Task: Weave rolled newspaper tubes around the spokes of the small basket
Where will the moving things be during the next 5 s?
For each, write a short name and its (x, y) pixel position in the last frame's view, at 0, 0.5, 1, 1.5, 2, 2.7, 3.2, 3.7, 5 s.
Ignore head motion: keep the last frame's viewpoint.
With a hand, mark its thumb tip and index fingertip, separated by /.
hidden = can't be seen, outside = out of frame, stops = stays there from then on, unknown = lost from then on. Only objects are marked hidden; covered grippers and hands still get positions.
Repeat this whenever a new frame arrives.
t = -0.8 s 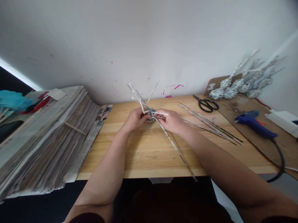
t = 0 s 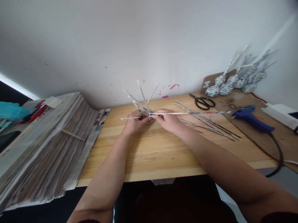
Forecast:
right hand: (153, 115)/(154, 118) (154, 116)/(153, 118) (154, 114)/(154, 113) (154, 116)/(153, 117) (153, 115)/(156, 118) (155, 120)/(154, 121) (154, 118)/(156, 121) (152, 120)/(156, 121) (158, 114)/(158, 111)

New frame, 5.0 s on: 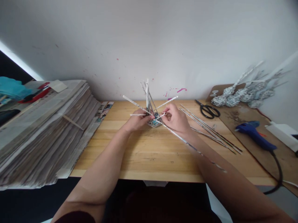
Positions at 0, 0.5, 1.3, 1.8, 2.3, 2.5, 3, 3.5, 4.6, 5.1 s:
left hand: (154, 117)/(153, 117) (156, 119)/(156, 120) (156, 115)/(153, 117) (158, 118)/(155, 118) (160, 119)/(157, 120) (159, 119)/(156, 120) (157, 121)/(154, 123) (157, 119)/(155, 121) (156, 115)/(154, 119) (159, 116)/(155, 120)
right hand: (163, 115)/(163, 112) (157, 117)/(155, 116) (160, 113)/(165, 110) (159, 109)/(160, 111) (164, 110)/(167, 111) (162, 113)/(160, 110) (156, 116)/(153, 117) (158, 114)/(155, 118) (155, 125)/(157, 121) (154, 123)/(157, 117)

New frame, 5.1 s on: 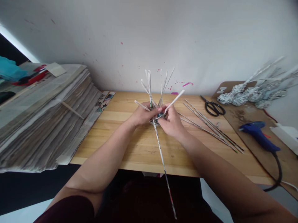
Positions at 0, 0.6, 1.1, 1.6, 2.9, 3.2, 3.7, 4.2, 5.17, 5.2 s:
left hand: (163, 109)/(157, 114) (160, 110)/(158, 114) (160, 109)/(158, 112) (160, 108)/(156, 112) (160, 117)/(159, 116) (161, 116)/(159, 117) (161, 115)/(159, 115) (159, 115)/(156, 114) (154, 120)/(154, 117) (155, 120)/(154, 117)
right hand: (157, 116)/(160, 111) (160, 121)/(161, 118) (159, 121)/(162, 120) (163, 119)/(162, 117) (161, 113)/(162, 114) (159, 114)/(160, 116) (159, 110)/(164, 107) (163, 110)/(157, 111) (158, 117)/(160, 117) (158, 117)/(160, 117)

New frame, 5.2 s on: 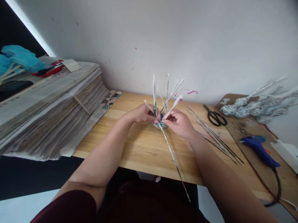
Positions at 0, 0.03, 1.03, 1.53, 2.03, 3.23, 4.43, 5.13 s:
left hand: (159, 123)/(159, 120) (159, 123)/(159, 120) (165, 117)/(161, 115) (163, 117)/(159, 115) (160, 116)/(158, 115) (163, 113)/(162, 115) (164, 112)/(159, 114) (165, 105)/(160, 108)
right hand: (162, 121)/(164, 121) (163, 121)/(164, 121) (165, 119)/(166, 120) (163, 118)/(163, 112) (164, 119)/(162, 117) (164, 123)/(161, 121) (163, 118)/(165, 120) (163, 119)/(165, 121)

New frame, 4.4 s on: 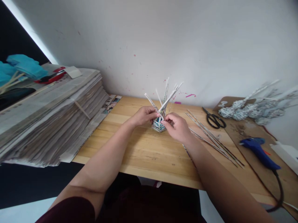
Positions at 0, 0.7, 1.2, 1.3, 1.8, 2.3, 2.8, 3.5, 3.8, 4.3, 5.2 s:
small woven newspaper basket with spokes: (159, 123) (160, 124) (160, 122) (160, 121) (165, 120) (162, 121) (161, 122) (162, 121) (162, 122) (161, 123) (166, 120)
left hand: (163, 116)/(158, 118) (164, 109)/(159, 112) (162, 113)/(158, 112) (161, 110)/(158, 112) (165, 122)/(160, 109) (164, 115)/(159, 114) (160, 115)/(161, 114) (160, 120)/(162, 114) (163, 117)/(160, 117) (163, 122)/(161, 120) (167, 122)/(166, 114)
right hand: (162, 122)/(165, 123) (162, 122)/(164, 125) (163, 119)/(165, 122) (163, 119)/(164, 121) (166, 115)/(168, 118) (164, 117)/(165, 119) (164, 119)/(162, 118) (164, 120)/(160, 111) (164, 120)/(163, 117) (164, 120)/(165, 122) (168, 115)/(170, 116)

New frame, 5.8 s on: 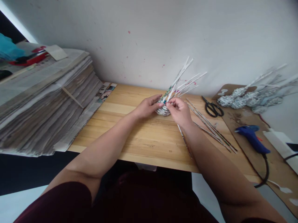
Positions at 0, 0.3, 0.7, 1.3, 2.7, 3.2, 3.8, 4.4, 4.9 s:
left hand: (166, 106)/(166, 96) (164, 104)/(166, 102) (163, 101)/(166, 98) (163, 109)/(167, 100) (163, 105)/(160, 105) (163, 105)/(160, 106) (162, 105)/(159, 107) (162, 105)/(159, 107) (162, 109)/(160, 107)
right hand: (166, 103)/(168, 105) (165, 103)/(167, 105) (166, 103)/(167, 104) (166, 104)/(166, 103) (168, 108)/(167, 110) (165, 109)/(165, 110) (166, 110)/(165, 111) (167, 112)/(166, 108) (167, 108)/(166, 111)

